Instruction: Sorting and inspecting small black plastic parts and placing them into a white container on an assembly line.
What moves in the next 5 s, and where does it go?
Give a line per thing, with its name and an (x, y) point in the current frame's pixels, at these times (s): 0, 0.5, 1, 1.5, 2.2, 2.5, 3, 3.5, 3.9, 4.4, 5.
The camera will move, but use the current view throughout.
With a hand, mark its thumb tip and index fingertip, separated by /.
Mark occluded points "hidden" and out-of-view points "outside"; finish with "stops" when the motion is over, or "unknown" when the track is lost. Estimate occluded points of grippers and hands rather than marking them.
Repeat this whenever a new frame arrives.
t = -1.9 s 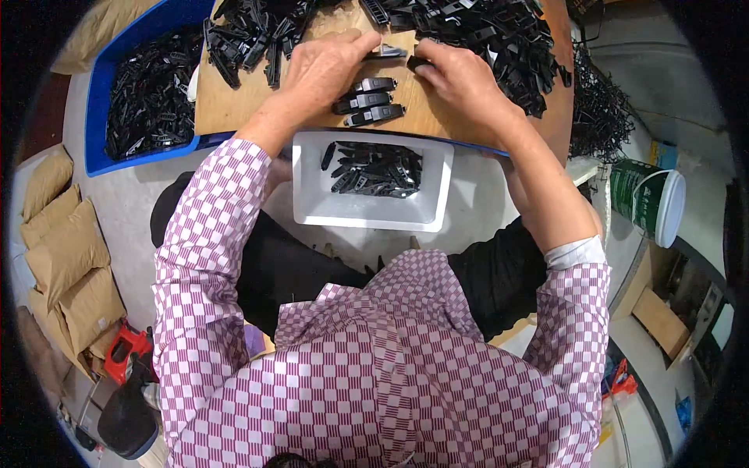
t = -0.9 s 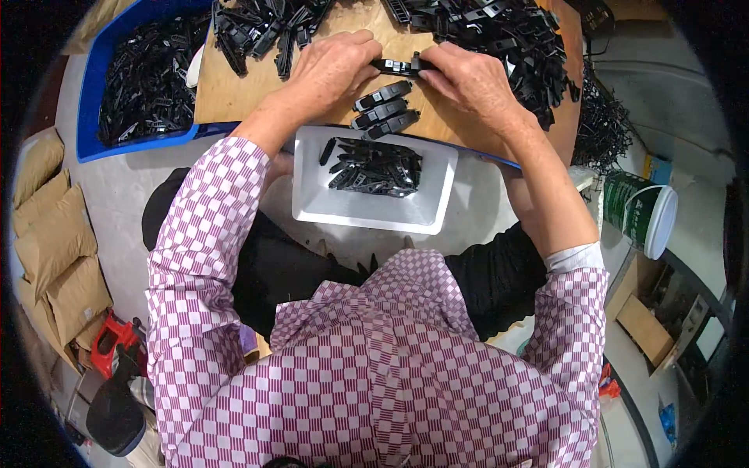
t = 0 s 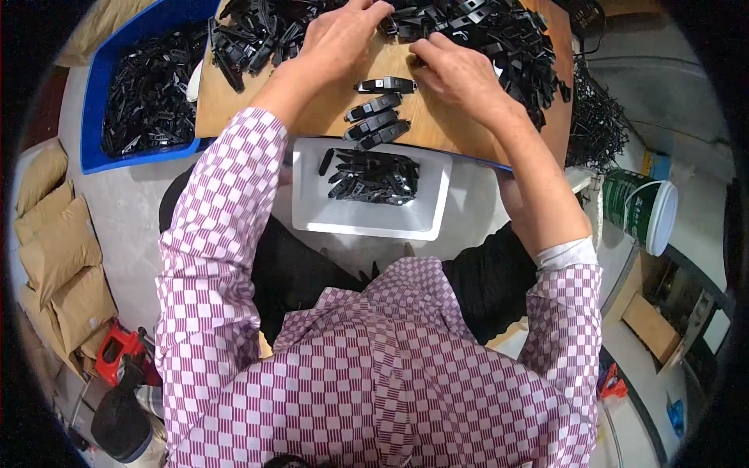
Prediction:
black plastic clip: (385, 23) (389, 69) (384, 62) (388, 64) (391, 64) (384, 75) hidden hidden hidden hidden hidden
black plastic clip: hidden hidden hidden hidden hidden hidden (297, 44) (336, 59) (378, 89) (373, 84) (377, 95)
small black plastic cap: hidden hidden hidden hidden hidden hidden hidden (401, 17) (414, 31) (423, 80) (402, 92)
left hand: (380, 38)/(382, 25) (383, 62)/(385, 47) (373, 52)/(367, 47) (370, 58)/(370, 47) (370, 64)/(370, 55) (369, 78)/(371, 66) (306, 58)/(302, 47) (315, 57)/(322, 45) (364, 87)/(366, 76) (360, 87)/(356, 74) (364, 96)/(361, 85)
right hand: (419, 62)/(420, 51) (427, 58)/(424, 46) (424, 62)/(427, 50) (421, 58)/(429, 51) (407, 73)/(417, 65) (396, 82)/(407, 73) (423, 106)/(420, 94) (424, 28)/(418, 19) (423, 36)/(422, 30) (427, 85)/(429, 73) (407, 100)/(419, 92)

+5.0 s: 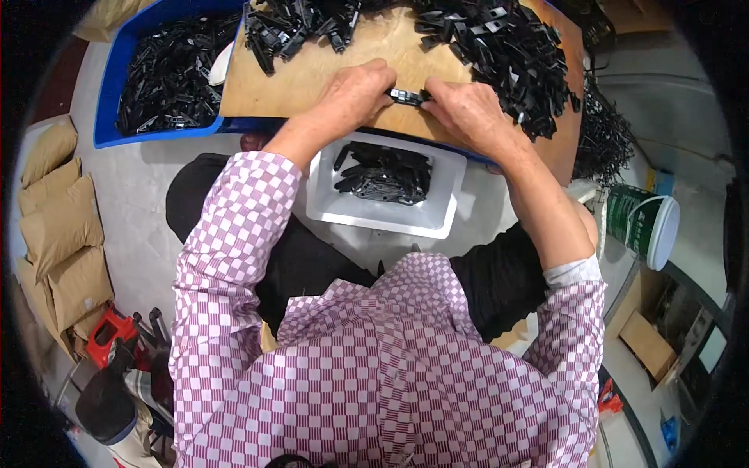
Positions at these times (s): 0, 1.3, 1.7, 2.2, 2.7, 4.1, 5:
black plastic clip: hidden (382, 33) (421, 51) (412, 79) (414, 88) (417, 99) (410, 100)
small black plastic cap: hidden (444, 59) (450, 85) (439, 92) (443, 88) (446, 97) hidden
left hand: (388, 97)/(386, 87) (376, 42)/(376, 23) (414, 62)/(412, 49) (404, 82)/(406, 72) (398, 92)/(398, 79) (388, 95)/(392, 95) (355, 67)/(372, 55)
right hand: (429, 105)/(441, 99) (439, 68)/(446, 57) (453, 92)/(462, 85) (448, 96)/(454, 86) (448, 98)/(453, 88) (449, 108)/(455, 97) (462, 75)/(452, 63)

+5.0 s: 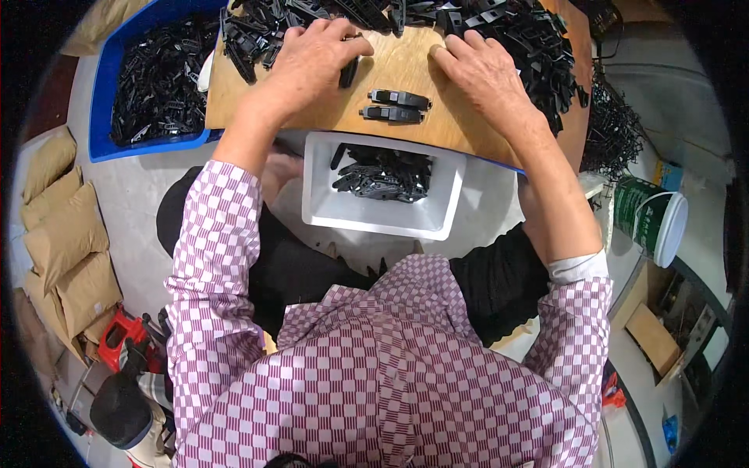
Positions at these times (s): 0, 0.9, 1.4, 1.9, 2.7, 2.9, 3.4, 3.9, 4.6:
black plastic clip: (349, 70) (405, 69) (401, 71) (386, 66) hidden hidden hidden hidden hidden
small black plastic cap: (438, 51) (438, 63) (423, 73) hidden hidden hidden hidden hidden hidden
black plastic clip: hidden hidden hidden hidden (325, 68) (348, 71) (399, 94) stops
small black plastic cap: hidden hidden hidden hidden (467, 69) (451, 67) (451, 50) (436, 87) (419, 97)
left hand: (341, 62)/(358, 49) (392, 56)/(387, 46) (380, 71)/(376, 60) (377, 73)/(375, 61) (309, 57)/(319, 45) (333, 65)/(341, 53) (386, 93)/(387, 78) (375, 95)/(377, 78) (376, 97)/(377, 86)
right hand: (456, 66)/(445, 53) (446, 74)/(448, 60) (430, 84)/(441, 74) (401, 79)/(411, 72) (486, 92)/(481, 79) (473, 91)/(467, 78) (462, 73)/(456, 57) (447, 94)/(445, 77) (421, 109)/(433, 98)

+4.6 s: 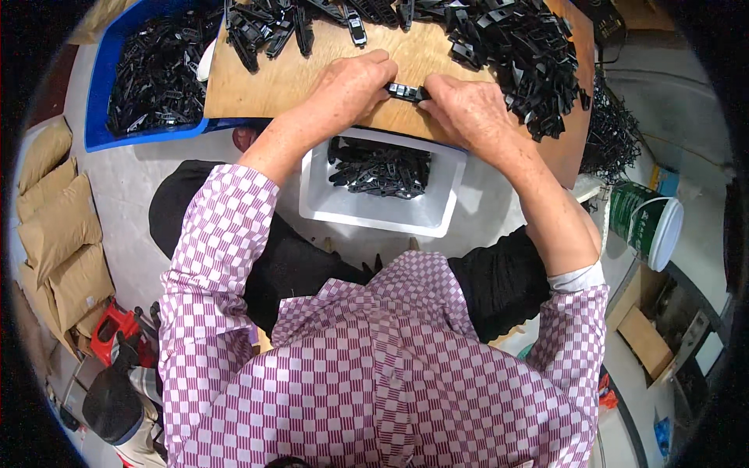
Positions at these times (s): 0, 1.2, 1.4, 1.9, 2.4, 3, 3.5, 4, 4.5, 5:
black plastic clip: (356, 28) (399, 52) (414, 63) (405, 79) (403, 81) (396, 79) hidden hidden hidden hidden
small black plastic cap: hidden (448, 83) (448, 83) (448, 83) (430, 79) hidden hidden hidden hidden hidden
black plastic clip: hidden hidden hidden hidden hidden hidden (328, 20) (370, 41) (398, 80) (393, 77)
small black plastic cap: hidden hidden hidden hidden hidden hidden (449, 87) (437, 87) (437, 84) (411, 79)
left hand: (381, 92)/(383, 80) (375, 69)/(385, 62) (385, 74)/(394, 65) (378, 78)/(376, 66) (381, 82)/(379, 70) (383, 83)/(380, 73) (314, 13)/(316, 1) (361, 64)/(366, 56) (375, 76)/(384, 61) (375, 76)/(372, 64)
right hand: (426, 105)/(439, 95) (461, 68)/(462, 51) (451, 64)/(457, 52) (442, 56)/(453, 41) (432, 88)/(442, 76) (405, 92)/(418, 86) (462, 90)/(462, 76) (435, 96)/(438, 80) (440, 92)/(446, 79) (411, 91)/(421, 83)

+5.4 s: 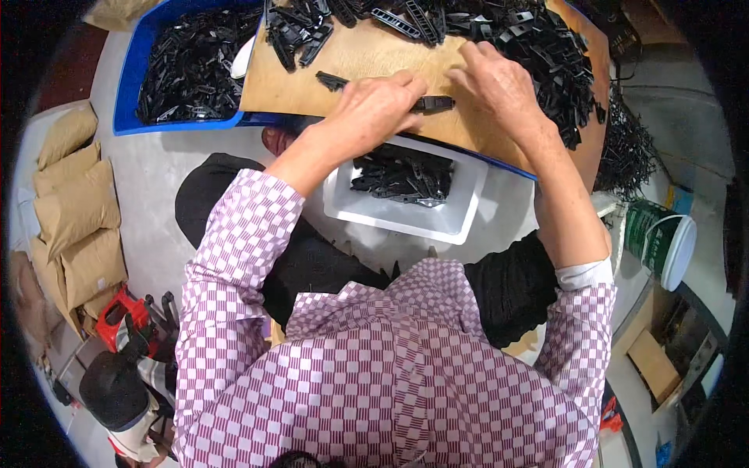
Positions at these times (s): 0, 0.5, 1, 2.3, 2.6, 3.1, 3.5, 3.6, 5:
small black plastic cap: (479, 66) (480, 64) (471, 86) hidden hidden hidden hidden hidden hidden
black plastic clip: (431, 104) (421, 101) (421, 101) (417, 164) hidden hidden hidden hidden hidden
black plastic clip: (334, 82) (366, 56) (413, 73) (415, 135) hidden hidden hidden hidden hidden
black plastic clip: hidden (391, 24) (391, 24) (391, 24) (394, 30) (425, 80) (424, 76) (420, 84) (426, 85)
left hand: (404, 104)/(406, 95) (365, 63)/(372, 40) (401, 66)/(394, 47) (395, 117)/(397, 102) (383, 33)/(385, 20) (404, 79)/(405, 65) (410, 84)/(414, 74) (409, 82)/(418, 70) (404, 88)/(405, 77)
right hand: (451, 74)/(466, 68) (474, 71)/(476, 52) (478, 90)/(485, 80) (421, 123)/(428, 113) (484, 69)/(484, 62) (463, 85)/(463, 75) (459, 95)/(461, 85) (460, 94)/(463, 85) (420, 97)/(438, 96)

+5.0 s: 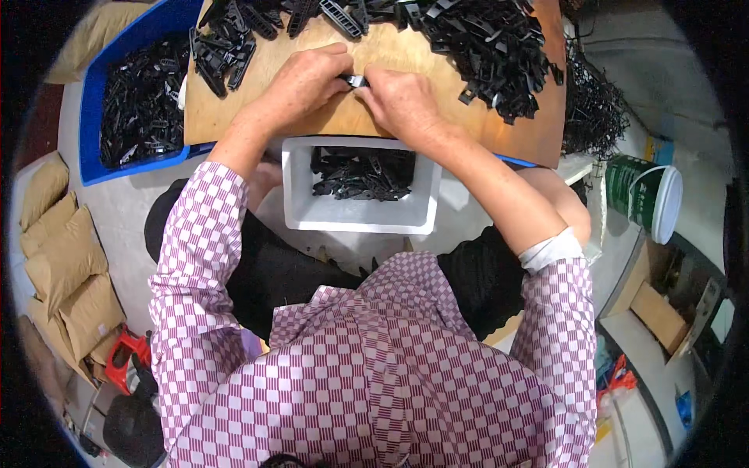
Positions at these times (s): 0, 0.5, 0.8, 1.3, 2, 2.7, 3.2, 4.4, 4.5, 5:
black plastic clip: (355, 81) (351, 102) (351, 102) (351, 102) (351, 102) (351, 102) (351, 102) hidden hidden hidden
black plastic clip: hidden (336, 20) (342, 47) (354, 67) (369, 81) (373, 88) (368, 87) hidden hidden hidden
small black plastic cap: hidden (459, 86) (432, 90) (393, 93) (409, 89) (400, 87) (386, 85) hidden hidden hidden
left hand: (344, 86)/(342, 75) (332, 33)/(333, 18) (331, 45)/(336, 33) (340, 51)/(339, 40) (343, 82)/(342, 72) (345, 86)/(344, 80) (346, 87)/(346, 80) (232, 11)/(219, 15) (244, 15)/(232, 19) (261, 34)/(249, 36)
right hand: (360, 92)/(378, 88) (470, 101)/(464, 89) (445, 92)/(441, 82) (406, 91)/(407, 78) (415, 94)/(429, 82) (406, 93)/(415, 85) (393, 94)/(402, 85) (388, 218)/(388, 206) (386, 221)/(387, 210) (477, 112)/(482, 88)

